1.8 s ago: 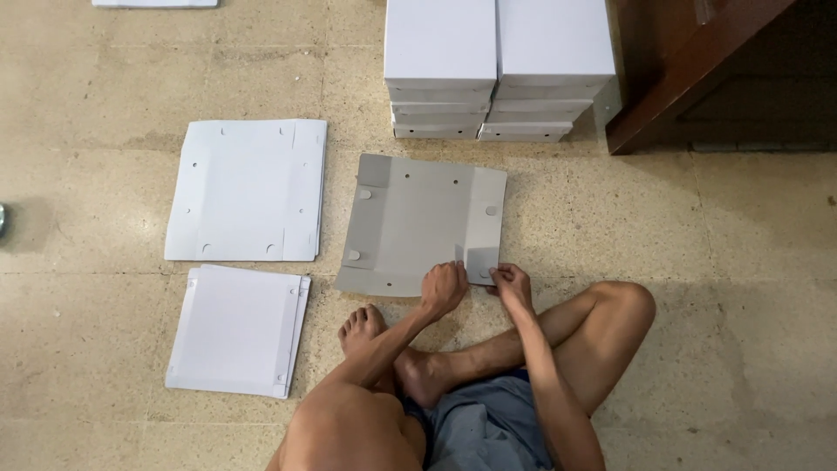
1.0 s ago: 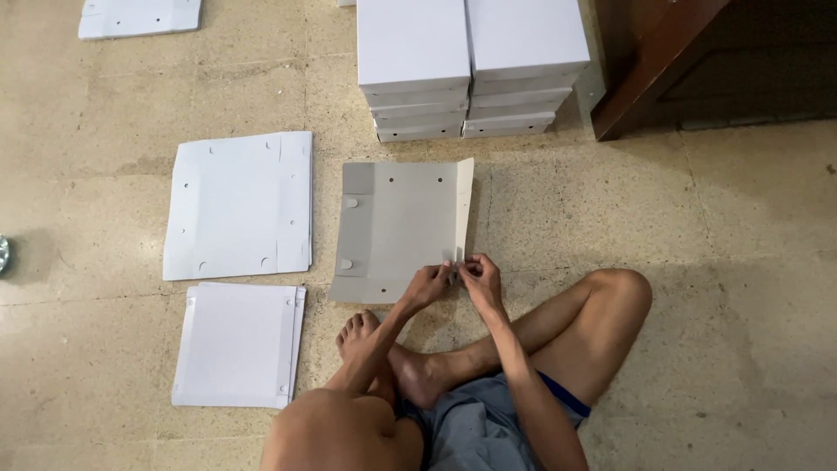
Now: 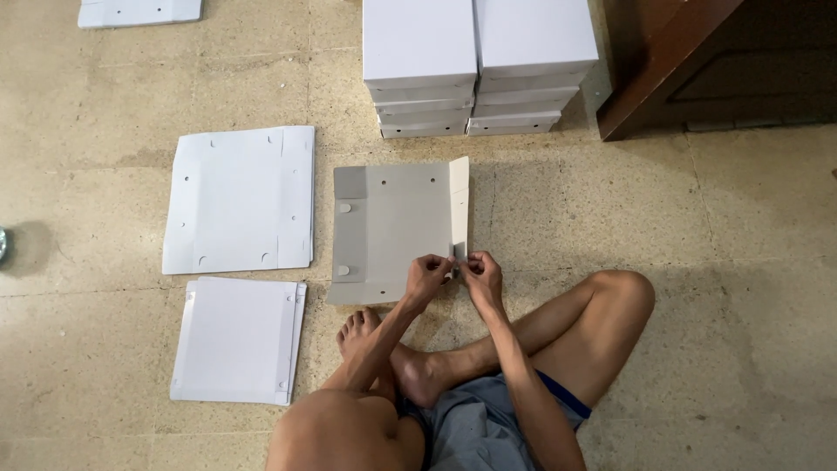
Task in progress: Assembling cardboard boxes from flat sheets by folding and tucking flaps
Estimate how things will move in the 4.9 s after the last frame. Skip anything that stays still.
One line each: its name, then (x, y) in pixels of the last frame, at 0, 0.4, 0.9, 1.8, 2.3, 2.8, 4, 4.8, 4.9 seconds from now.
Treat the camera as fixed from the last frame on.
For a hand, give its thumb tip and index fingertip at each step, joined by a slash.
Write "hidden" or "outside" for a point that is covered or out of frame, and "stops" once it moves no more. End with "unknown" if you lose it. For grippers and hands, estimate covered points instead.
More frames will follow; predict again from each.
left hand: (452, 257)/(448, 269) (451, 257)/(447, 267) (453, 260)/(447, 268) (442, 266)/(451, 263) (453, 232)/(454, 229) (475, 153)/(471, 139) (450, 204)/(451, 196) stops
right hand: (458, 261)/(461, 259) (454, 262)/(458, 261) (447, 265)/(454, 262) (449, 264)/(454, 274) (452, 270)/(458, 278) (455, 260)/(464, 267) (449, 259)/(458, 267) (460, 198)/(459, 204) (460, 196)/(460, 204)

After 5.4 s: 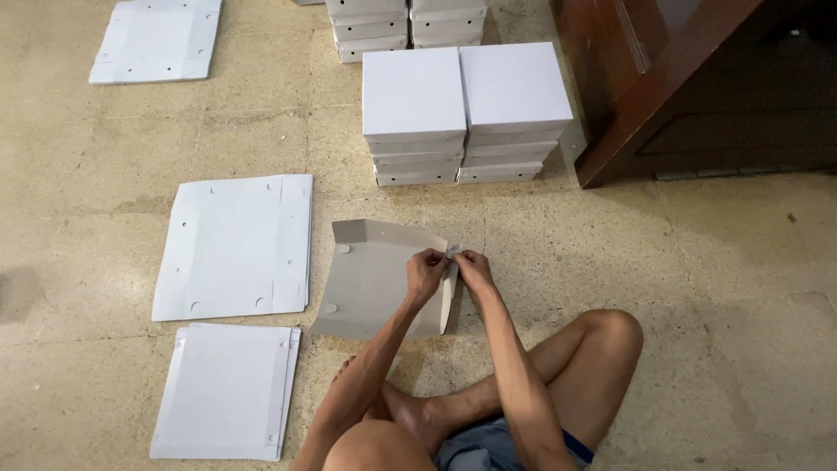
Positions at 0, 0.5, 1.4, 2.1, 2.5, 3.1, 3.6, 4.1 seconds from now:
grey cardboard box blank: (387, 279) (387, 276) (390, 286) (391, 285) (390, 282) (398, 263) (422, 280) (413, 279)
left hand: (447, 260)/(447, 261) (450, 272)/(453, 252) (456, 272)/(454, 252) (448, 272)/(451, 263) (464, 282)/(453, 266) (437, 321)/(448, 307) (379, 254)/(361, 228) (365, 243)/(370, 234)
right hand: (451, 254)/(454, 264) (456, 253)/(456, 256) (445, 257)/(445, 253) (445, 255)/(448, 260) (449, 257)/(449, 263) (466, 262)/(482, 258) (472, 244)/(483, 233) (458, 248)/(453, 241)

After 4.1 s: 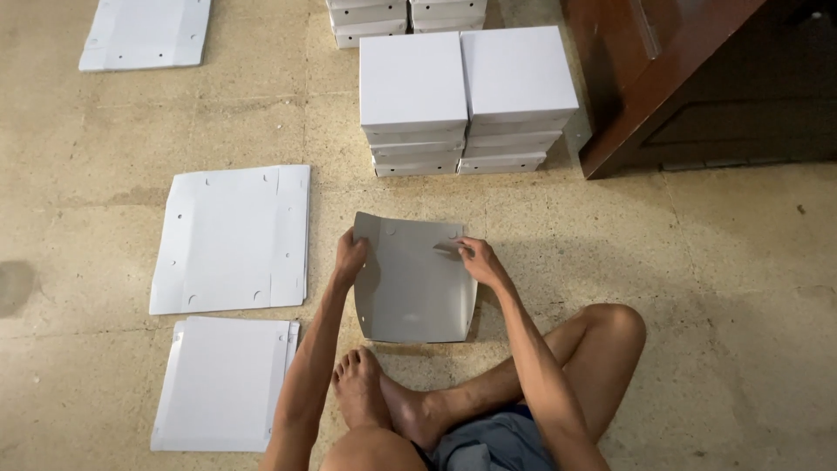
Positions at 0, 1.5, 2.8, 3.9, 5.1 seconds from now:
grey cardboard box blank: (415, 279) (418, 305) (419, 303) (429, 314) (430, 315)
left hand: (365, 242)/(371, 233) (375, 248)/(377, 244) (389, 238)/(389, 238) (416, 276)/(414, 277) (414, 249)/(410, 261)
right hand: (460, 249)/(455, 241) (410, 243)/(417, 249) (410, 243)/(408, 233) (472, 278)/(473, 296) (499, 278)/(478, 294)

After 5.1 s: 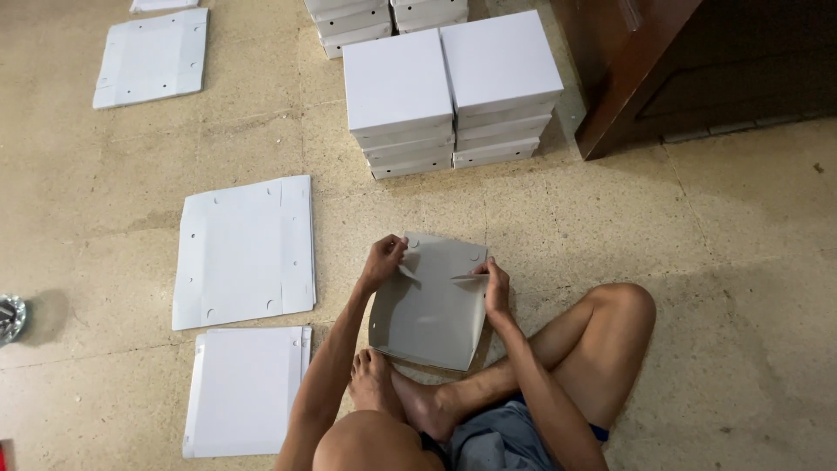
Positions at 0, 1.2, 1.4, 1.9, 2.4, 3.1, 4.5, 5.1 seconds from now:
grey cardboard box blank: (429, 301) (429, 304) (428, 303) (430, 307) (430, 318) (408, 296) (398, 278) (396, 275)
left hand: (407, 239)/(406, 251) (413, 247)/(414, 257) (417, 245)/(412, 250) (414, 252)/(412, 240) (416, 258)/(411, 257) (447, 244)/(442, 244) (449, 312)/(451, 301) (446, 308)/(448, 300)
right hand: (492, 258)/(474, 276) (472, 267)/(473, 277) (473, 264)/(475, 278) (473, 264)/(491, 254) (471, 279)/(473, 281) (461, 295)/(467, 299) (447, 291)/(455, 303) (445, 288)/(446, 302)

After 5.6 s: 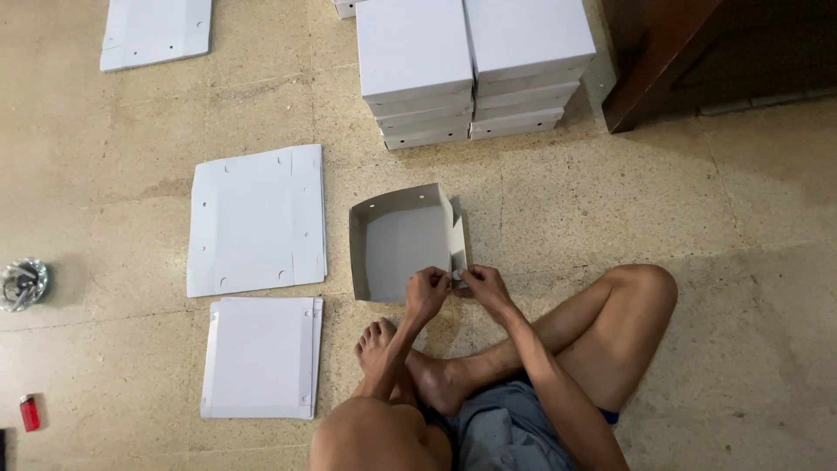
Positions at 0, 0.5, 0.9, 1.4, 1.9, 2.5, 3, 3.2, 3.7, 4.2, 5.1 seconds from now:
left hand: (447, 276)/(447, 281) (447, 272)/(449, 278) (453, 275)/(452, 280) (452, 273)/(447, 269) (449, 272)/(449, 266) (447, 273)/(451, 271) (459, 231)/(454, 232) (467, 202)/(452, 215) (459, 214)/(455, 215) stops
right hand: (453, 273)/(456, 286) (457, 265)/(462, 278) (457, 264)/(462, 279) (456, 269)/(452, 276) (456, 275)/(450, 275) (455, 284)/(457, 290) (467, 284)/(472, 302) (467, 286)/(473, 302) (467, 286)/(470, 301) (470, 242)/(473, 258) (462, 216)/(463, 226)

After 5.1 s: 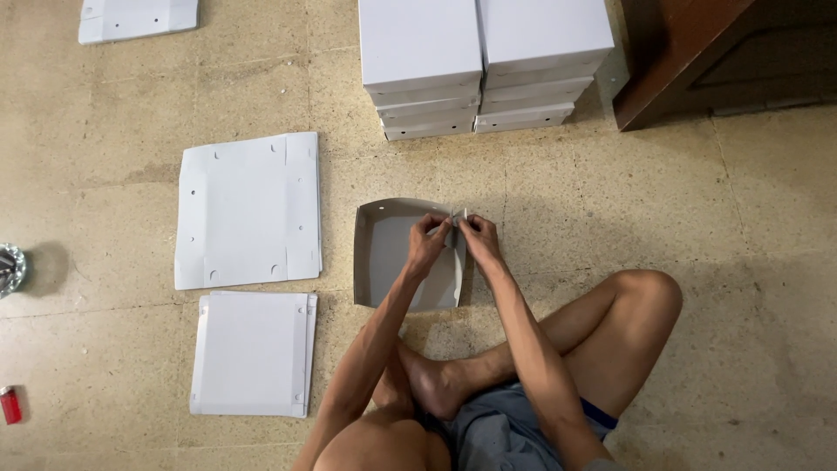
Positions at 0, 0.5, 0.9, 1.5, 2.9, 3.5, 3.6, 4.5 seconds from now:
left hand: (450, 219)/(449, 222) (453, 224)/(453, 220) (453, 230)/(451, 218) (473, 244)/(450, 214) (373, 231)/(363, 197) (357, 220)/(366, 214) stops
right hand: (458, 217)/(459, 228) (453, 221)/(459, 235) (464, 217)/(467, 245) (468, 216)/(462, 231) (440, 223)/(448, 204) (437, 211)/(429, 203) (436, 210)/(428, 202) (434, 204)/(427, 202)

